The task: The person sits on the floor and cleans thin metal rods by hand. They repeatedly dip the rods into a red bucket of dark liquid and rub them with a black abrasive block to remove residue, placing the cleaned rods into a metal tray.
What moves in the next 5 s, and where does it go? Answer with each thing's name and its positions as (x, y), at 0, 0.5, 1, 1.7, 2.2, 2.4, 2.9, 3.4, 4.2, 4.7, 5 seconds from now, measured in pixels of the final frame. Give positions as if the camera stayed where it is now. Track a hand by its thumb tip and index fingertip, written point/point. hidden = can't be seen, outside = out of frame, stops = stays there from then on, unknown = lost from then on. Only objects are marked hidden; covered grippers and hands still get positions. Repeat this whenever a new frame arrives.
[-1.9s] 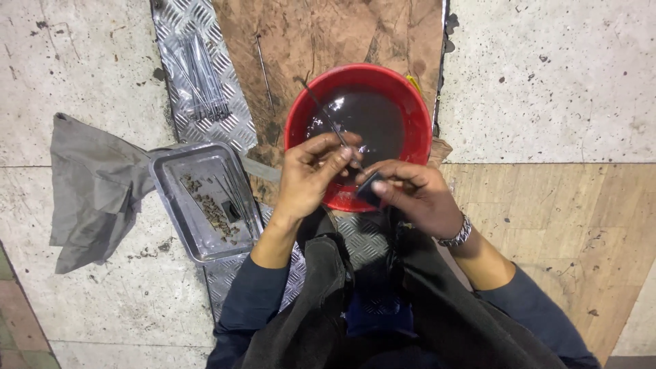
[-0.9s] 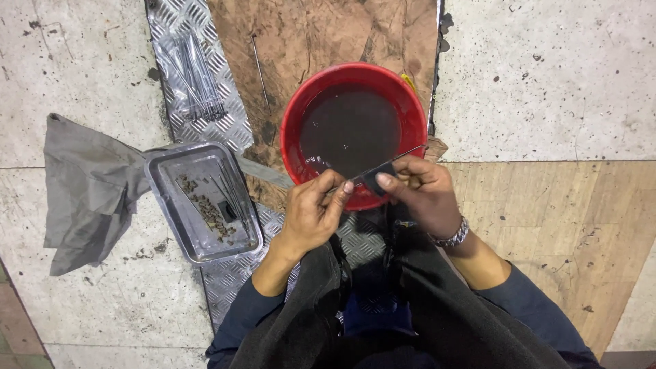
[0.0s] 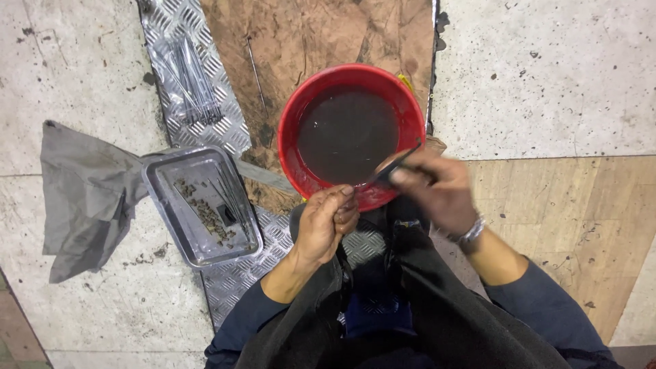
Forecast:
black abrasive pad: (391, 173) (382, 181) (378, 187) (411, 156) (413, 156) (381, 187) (416, 150) (386, 179) (376, 180) (404, 159) (396, 168)
left hand: (350, 188)/(339, 209) (351, 192)/(337, 212) (351, 192)/(337, 213) (351, 194)/(338, 218) (353, 208)/(338, 224) (357, 217)/(338, 224) (354, 188)/(356, 205) (350, 190)/(351, 211) (348, 188)/(348, 210) (331, 180)/(345, 213) (350, 186)/(340, 210)
right hand: (393, 177)/(392, 170) (382, 181)/(380, 177) (377, 187)/(378, 190) (411, 152)/(406, 149) (411, 149)/(407, 151) (383, 184)/(379, 182) (417, 147)/(417, 147) (386, 176)/(388, 177) (378, 183)/(385, 181) (405, 157)/(407, 161) (399, 165)/(403, 166)

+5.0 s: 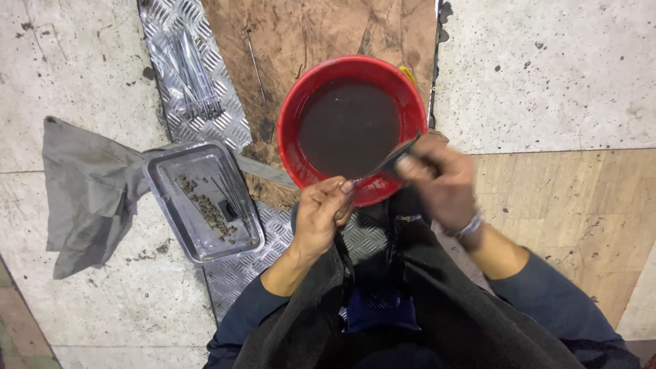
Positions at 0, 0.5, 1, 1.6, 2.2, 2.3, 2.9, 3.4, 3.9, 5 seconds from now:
black abrasive pad: (397, 162) (407, 152) (391, 167) (397, 167) (382, 175) (401, 161) (399, 162) (400, 162) (401, 158) (396, 162)
left hand: (350, 182)/(340, 206) (349, 185)/(336, 208) (349, 182)/(344, 204) (362, 186)/(375, 182) (355, 185)/(366, 194) (356, 183)/(367, 192) (357, 185)/(363, 184) (357, 182)/(366, 187) (357, 185)/(366, 192) (352, 185)/(361, 202)
right hand: (399, 159)/(403, 161) (408, 149)/(409, 150) (387, 163)/(384, 164) (396, 165)/(393, 156) (383, 171)/(386, 170) (407, 145)/(405, 149) (404, 156)/(402, 160) (408, 151)/(407, 153) (406, 146)/(405, 149) (402, 149)/(404, 152)

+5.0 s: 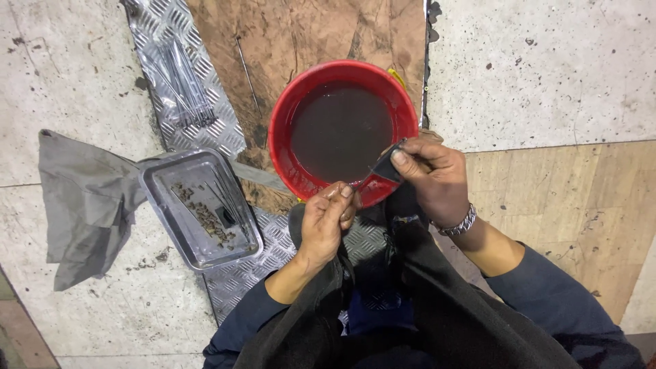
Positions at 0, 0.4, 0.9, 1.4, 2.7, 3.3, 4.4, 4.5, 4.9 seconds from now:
thin metal rod (spoke): (367, 176) (369, 177) (369, 178) (368, 180) (377, 165) (380, 164) (365, 180) (365, 180) (362, 184)
black abrasive pad: (388, 164) (384, 166) (377, 178) (370, 187) (380, 170) (401, 156) (385, 164) (375, 172) (389, 162)
left hand: (346, 188)/(356, 205) (347, 190)/(351, 209) (349, 196)/(346, 217) (353, 206)/(347, 228) (338, 200)/(349, 195) (340, 203)/(346, 195) (343, 195)/(349, 207) (345, 195)/(352, 211) (341, 190)/(343, 221)
right hand: (394, 151)/(397, 153) (392, 159)/(394, 164) (378, 176)/(382, 177) (369, 181)/(374, 187) (383, 162)/(389, 168) (401, 145)/(401, 148) (393, 154)/(393, 155) (381, 167)/(383, 163) (392, 154)/(399, 154)

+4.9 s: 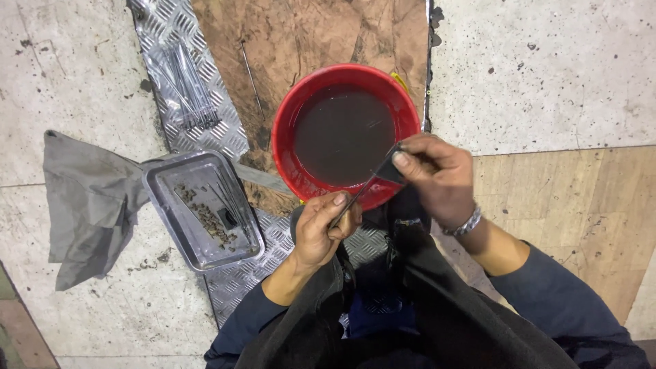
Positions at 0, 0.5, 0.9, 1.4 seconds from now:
black abrasive pad: (392, 166) (383, 171) (376, 177) (372, 176)
left hand: (343, 193)/(346, 223) (333, 185)/(337, 242) (324, 185)/(354, 212) (314, 182)/(341, 193)
right hand: (395, 158)/(401, 158) (390, 162)/(391, 162) (376, 170)/(377, 167) (375, 167)/(377, 164)

